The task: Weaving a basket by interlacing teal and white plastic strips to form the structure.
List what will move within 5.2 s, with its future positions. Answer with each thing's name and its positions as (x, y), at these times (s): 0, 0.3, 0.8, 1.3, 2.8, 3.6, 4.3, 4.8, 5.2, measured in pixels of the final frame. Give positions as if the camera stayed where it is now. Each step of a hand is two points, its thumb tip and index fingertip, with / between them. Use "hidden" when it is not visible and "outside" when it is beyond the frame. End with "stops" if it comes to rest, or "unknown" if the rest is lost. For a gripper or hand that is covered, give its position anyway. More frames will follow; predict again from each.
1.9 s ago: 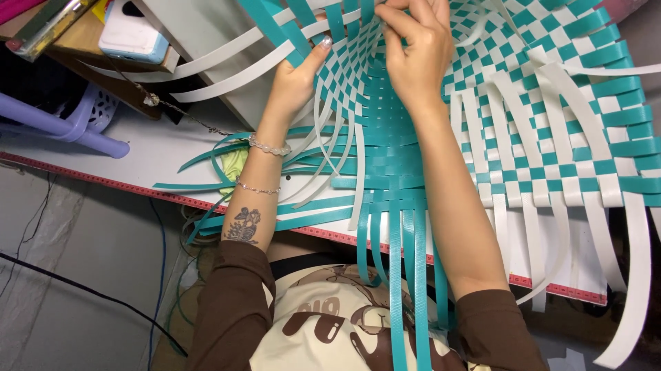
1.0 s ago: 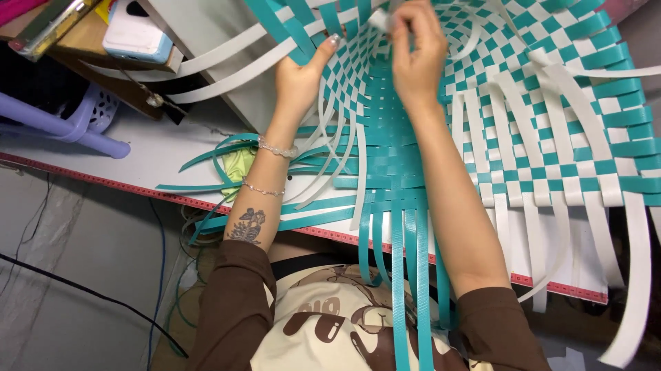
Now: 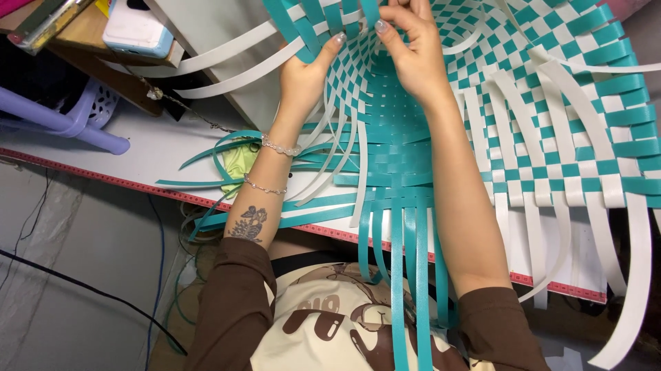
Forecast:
left hand: (337, 39)/(330, 22) (344, 42)/(338, 27) (349, 46)/(338, 27) (346, 38)/(341, 28) (358, 49)/(345, 37) (335, 40)/(338, 28) (342, 38)/(335, 41) (344, 36)/(337, 27) (332, 33)/(330, 33)
right hand: (377, 23)/(370, 19) (386, 15)/(378, 12) (381, 15)/(379, 11) (381, 8)/outside (373, 27)/(363, 22) (351, 32)/(371, 30) (357, 25)/(376, 12) (356, 27)/(371, 16) (357, 28)/(361, 17)

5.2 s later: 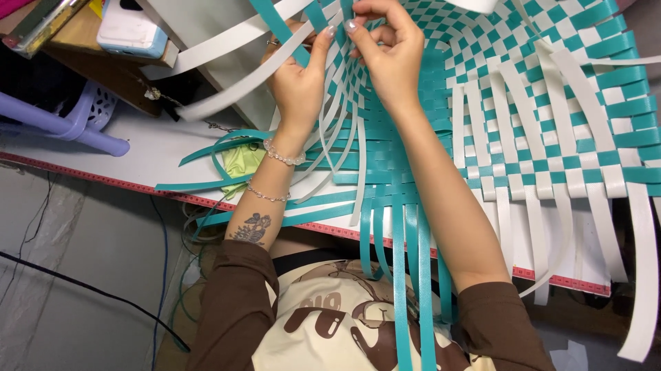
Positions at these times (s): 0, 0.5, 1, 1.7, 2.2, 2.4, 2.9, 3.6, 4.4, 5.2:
left hand: (326, 29)/(325, 30) (348, 64)/(332, 48) (344, 52)/(325, 29) (338, 37)/(325, 12) (339, 32)/(327, 37) (335, 44)/(318, 53) (331, 47)/(321, 63) (328, 47)/(324, 49) (309, 14)/outside (328, 39)/(335, 24)
right hand: (352, 23)/(355, 12) (353, 27)/(355, 17) (349, 37)/(350, 20) (339, 34)/(349, 12) (339, 41)/(325, 38) (339, 43)/(330, 33) (353, 34)/(340, 39) (314, 74)/(335, 65) (275, 237)/(276, 229) (393, 9)/(396, 16)

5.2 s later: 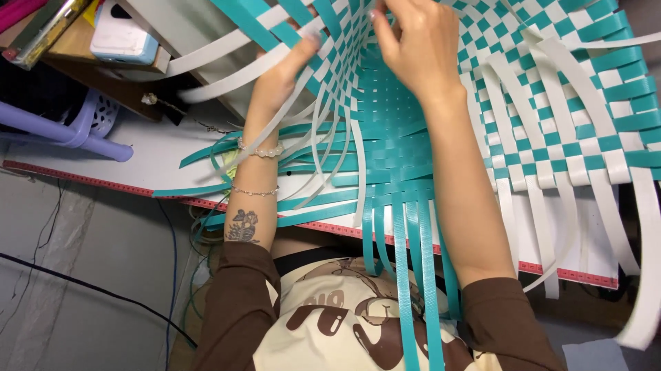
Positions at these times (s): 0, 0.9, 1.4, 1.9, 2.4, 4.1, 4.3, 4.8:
left hand: (313, 42)/(321, 27) (317, 49)/(321, 43) (304, 34)/(306, 28) (304, 32)/(300, 44) (307, 32)/(302, 31) (317, 38)/(321, 21) (320, 42)/(327, 25) (317, 33)/(316, 24)
right hand: (376, 9)/(380, 15) (378, 33)/(422, 36) (403, 28)/(425, 14) unknown

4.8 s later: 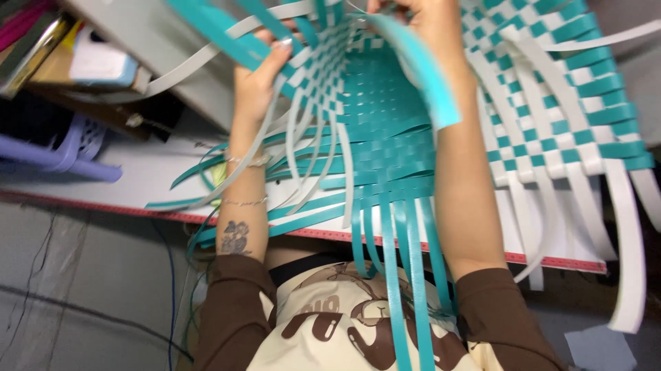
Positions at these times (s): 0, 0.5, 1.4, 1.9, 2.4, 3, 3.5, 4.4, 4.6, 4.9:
teal and white woven basket: (429, 95) (453, 102) (421, 95) (419, 96) (412, 99) (408, 95) (412, 96) stops
left hand: (289, 46)/(287, 38) (293, 44)/(289, 51) (286, 45)/(291, 32) (284, 43)/(290, 52) (279, 45)/(288, 41) (281, 44)/(286, 34) (280, 45)/(283, 31) (294, 54)/(301, 49) (296, 53)/(309, 44) (276, 36)/(276, 28)
right hand: (365, 19)/(368, 18) outside (379, 4)/(357, 16) unknown

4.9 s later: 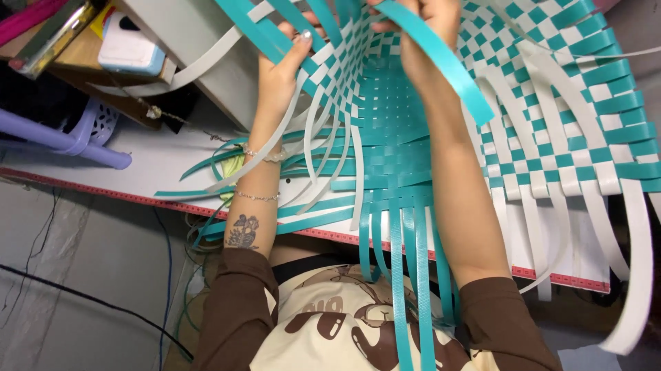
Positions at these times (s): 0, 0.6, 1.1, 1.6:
teal and white woven basket: (442, 101) (434, 43) (416, 59) (411, 78)
left hand: (309, 35)/(309, 28) (310, 13)/(299, 26) (301, 16)/(308, 19) (299, 26)/(302, 24)
right hand: outside outside outside (337, 5)/(342, 6)

